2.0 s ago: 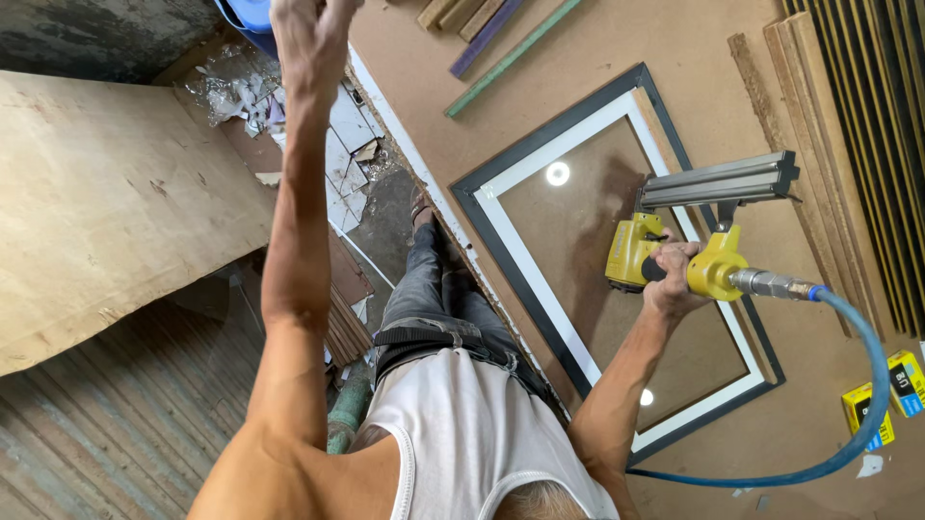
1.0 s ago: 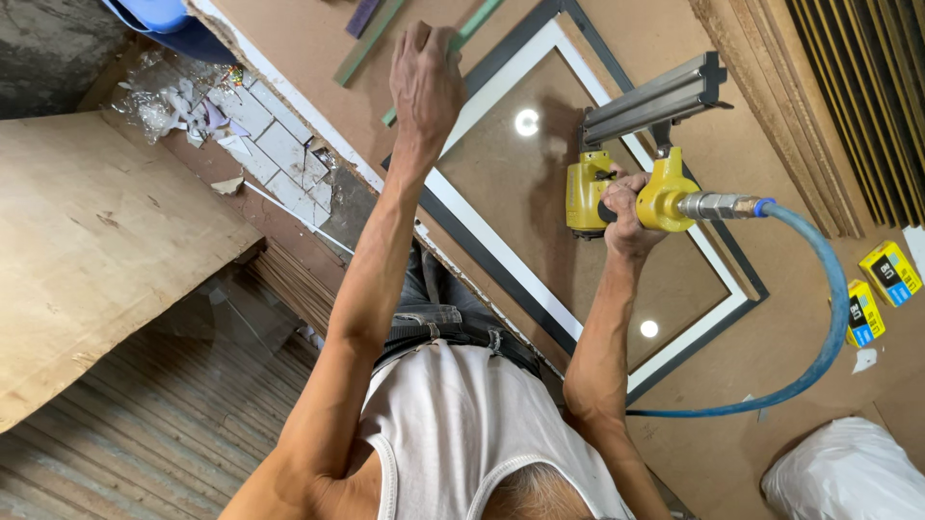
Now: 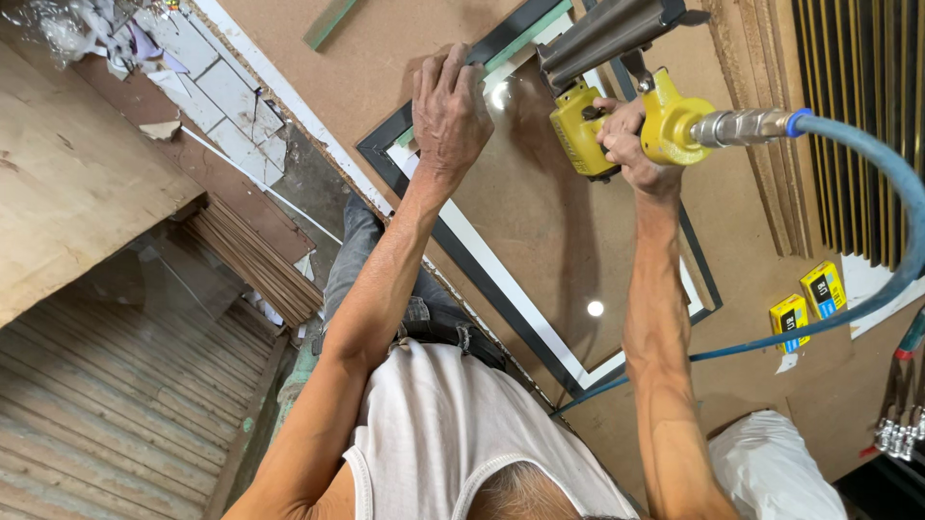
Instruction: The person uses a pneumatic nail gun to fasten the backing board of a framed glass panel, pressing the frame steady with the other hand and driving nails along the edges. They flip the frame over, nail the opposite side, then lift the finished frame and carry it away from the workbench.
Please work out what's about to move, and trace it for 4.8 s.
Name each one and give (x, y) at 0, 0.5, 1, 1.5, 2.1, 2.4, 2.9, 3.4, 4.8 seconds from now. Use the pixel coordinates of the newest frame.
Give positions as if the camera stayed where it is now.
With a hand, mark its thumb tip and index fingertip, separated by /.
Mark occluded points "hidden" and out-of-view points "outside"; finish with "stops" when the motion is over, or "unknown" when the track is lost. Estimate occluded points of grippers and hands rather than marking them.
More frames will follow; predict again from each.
yellow pneumatic nail gun: (624, 104) (620, 92) (599, 108) (527, 151) (552, 181) (655, 347) (624, 437) (632, 430) (624, 436)
black-framed glass panel: (538, 188) (538, 188) (538, 188) (538, 188) (550, 190) (553, 202) hidden hidden (574, 274)
short green strip: (488, 69) (488, 70) (485, 65) (471, 74) (483, 74) (467, 77) hidden hidden (635, 370)
left hand: (471, 82)/(473, 68) (472, 86)/(473, 68) (470, 89)/(470, 62) (429, 133)/(415, 113) (417, 126)/(411, 113) (420, 84)/(429, 58) unknown
right hand: (615, 138)/(627, 138) (623, 130)/(634, 122) (600, 153)/(611, 144) (534, 193)/(541, 191) (556, 228)/(568, 221) (633, 366)/(649, 363) (617, 442)/(643, 449) (628, 433)/(656, 434) (623, 445)/(630, 450)

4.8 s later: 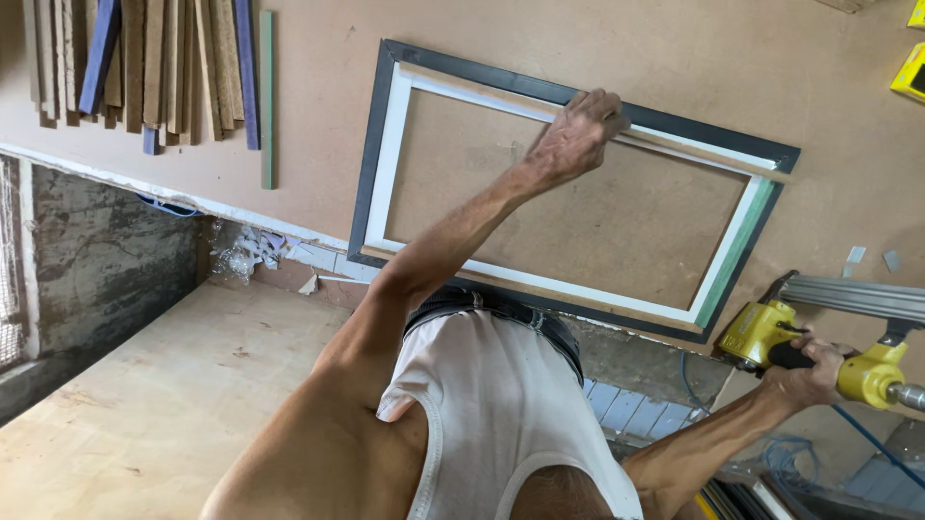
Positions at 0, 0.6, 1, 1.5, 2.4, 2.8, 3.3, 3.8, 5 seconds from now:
yellow pneumatic nail gun: (817, 335) (827, 339) (802, 348) (808, 347) (756, 254) (748, 254) (661, 215) (662, 217) (541, 187)
long wooden strip: (593, 123) (584, 113) (563, 122) (556, 126) (539, 135) (539, 135) (556, 130) (559, 130) (588, 131)
left hand: (600, 124)/(623, 118) (591, 114)/(613, 111) (633, 148)/(638, 134) (639, 147)/(646, 139) (649, 158)/(657, 150) (648, 158)/(658, 149) (579, 133)/(587, 124) (581, 131)/(592, 128) (488, 114)/(502, 96)
right hand: (822, 346)/(839, 349) (825, 344)/(837, 343) (800, 361)/(833, 353) (796, 359)/(834, 354) (749, 270)/(762, 269) (735, 272)/(746, 274) (648, 237)/(661, 236) (651, 240)/(665, 235) (533, 209)/(545, 205)

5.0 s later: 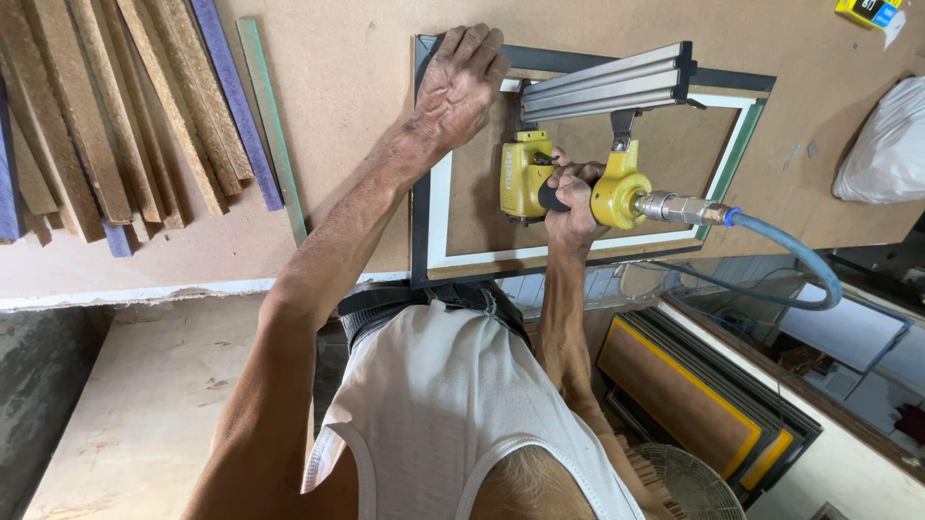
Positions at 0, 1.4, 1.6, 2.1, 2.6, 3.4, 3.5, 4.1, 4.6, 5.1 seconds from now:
yellow pneumatic nail gun: (575, 159) (625, 98) (619, 91) (619, 88) (623, 102) (623, 99) (624, 98) (608, 60) (557, 14) (563, 12)
short pale green strip: (272, 130) (272, 130) (233, 94) (260, 98) (414, 90) (415, 88) (414, 85) (429, 76) stops
long wooden strip: (585, 81) (546, 246) stops
left hand: (481, 76)/(495, 54) (333, 36)/(291, 8) (222, 111)/(191, 103) (257, 134)/(248, 119) (403, 137)/(398, 124) (400, 127)/(402, 112) (402, 122)/(403, 109) (415, 85)/(411, 75) (432, 94)/(423, 83) (429, 94)/(424, 83)
right hand: (569, 181)/(584, 177) (618, 107)/(629, 87) (615, 103)/(626, 77) (622, 107)/(631, 68) (618, 120)/(629, 113) (622, 123)/(632, 110) (625, 122)/(633, 111) (615, 92)/(624, 84) (571, 44)/(587, 35) (576, 43)/(592, 36)

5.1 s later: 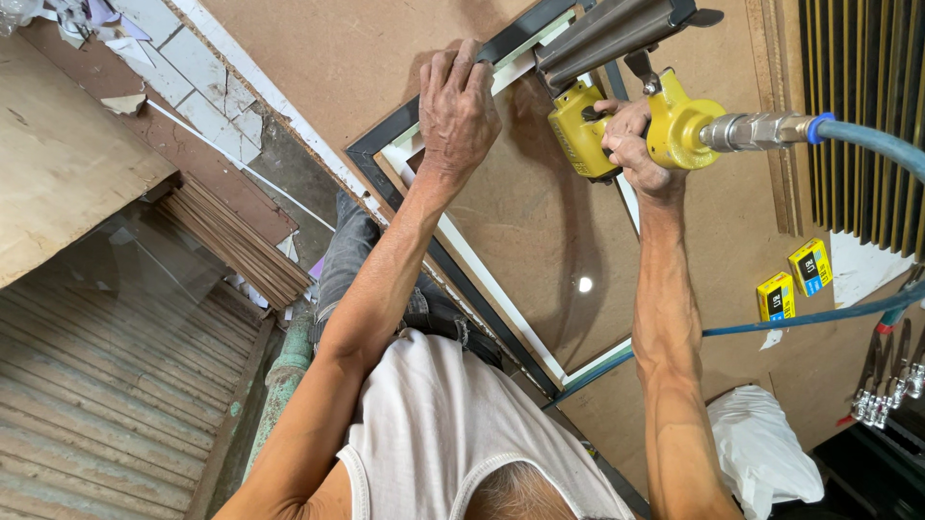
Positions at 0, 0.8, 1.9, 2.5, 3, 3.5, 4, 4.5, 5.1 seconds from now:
yellow pneumatic nail gun: (627, 104) (517, 163) (618, 355) (614, 408) (628, 407) stops
black-framed glass panel: (528, 181) (528, 181) (540, 201) (526, 197) (581, 209) hidden hidden hidden hidden
short green strip: (610, 361) (610, 361) (641, 350) (631, 369) (637, 325) hidden hidden hidden hidden
short pale green strip: (496, 72) (474, 83) (478, 69) (440, 40) (505, 108) hidden hidden hidden hidden
long wooden strip: (467, 269) (467, 269) (476, 284) (460, 279) (487, 304) outside hidden hidden hidden
left hand: (477, 82)/(482, 68) (435, 129)/(427, 107) (399, 110)/(413, 90) (387, 85)/(392, 40) (489, 184)/(498, 110) unknown
right hand: (618, 136)/(632, 141) (526, 198)/(536, 198) (599, 364)/(614, 363) (593, 415)/(587, 403) (552, 347)/(545, 318) outside unknown

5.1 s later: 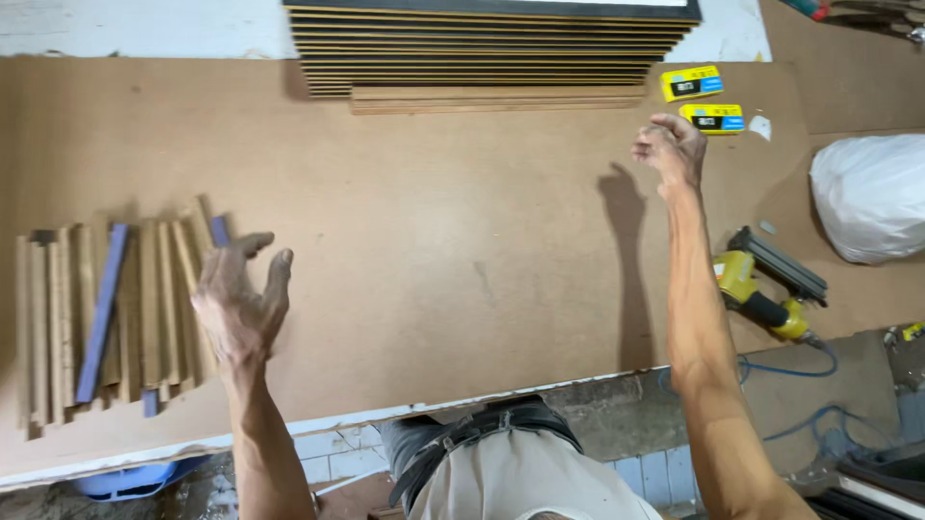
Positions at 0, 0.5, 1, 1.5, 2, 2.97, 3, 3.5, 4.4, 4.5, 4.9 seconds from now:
yellow pneumatic nail gun: (763, 289) (763, 289) (763, 289) (763, 289) (763, 289) (754, 291) (752, 293) (722, 273) (732, 274) stops
black-framed glass panel: (491, 6) outside (469, 4) (479, 284) (506, 281) stops
long wooden strip: (494, 108) (494, 108) (494, 108) (494, 108) (494, 108) (485, 146) (486, 149) (480, 164) (492, 218) (484, 228) (491, 224)
left hand: (279, 255)/(262, 246) (248, 3)/outside outside (301, 330)/(292, 333) (368, 275)/(351, 268) (468, 148)/(469, 135) (472, 153)/(470, 138) (469, 164)/(471, 160) (475, 227)/(482, 213) (475, 237)/(482, 225) (485, 232)/(487, 219)
right hand: (645, 127)/(651, 112) (664, 3)/outside (662, 9)/(669, 12) (635, 320)/(647, 321) (722, 331)/(719, 328) (764, 312)/(776, 310) (765, 307)/(776, 308) (716, 285)/(741, 274) (720, 280)/(727, 284) (721, 282)/(732, 282) (725, 282)/(739, 276)

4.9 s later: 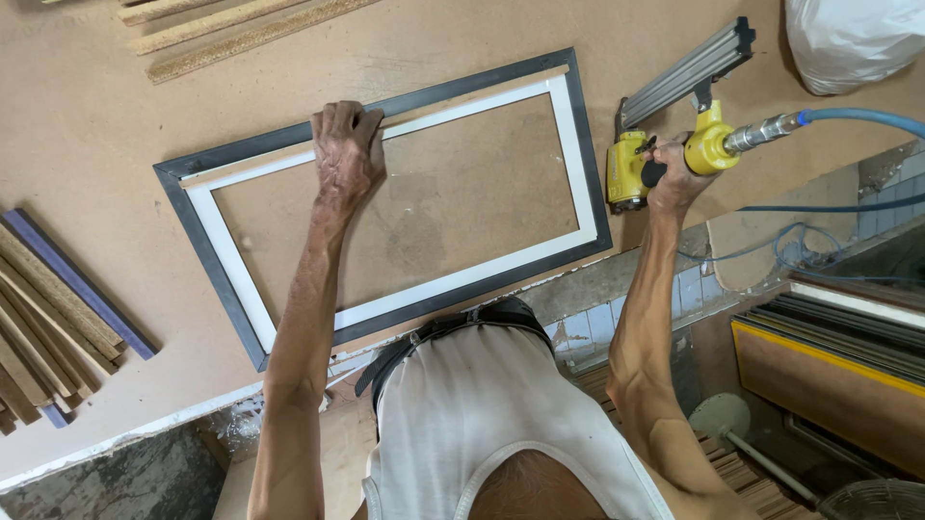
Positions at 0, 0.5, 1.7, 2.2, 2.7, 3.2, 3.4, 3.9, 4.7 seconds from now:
yellow pneumatic nail gun: (668, 144) (658, 151) (559, 122) (563, 126) (453, 152) (448, 154) (447, 164) (267, 219) (244, 222)
long wooden strip: (376, 126) (392, 116) (360, 141) (363, 143) (364, 133) (369, 134) (368, 131) (360, 131) (356, 134)
left hand: (379, 133)/(377, 114) (449, 100)/(453, 82) (455, 111)/(457, 104) (453, 114)/(458, 105) (401, 124)/(401, 110) (401, 123)/(404, 117) (404, 121)/(405, 115) (273, 154)/(280, 143) (294, 154)/(293, 134)
right hand: (669, 143)/(685, 132) (679, 134)/(705, 125) (599, 147)/(613, 128) (601, 154)/(610, 142) (511, 179)/(519, 165) (515, 177)/(524, 164) (504, 182)/(512, 166) (384, 213)/(389, 198) (388, 218)/(395, 203)

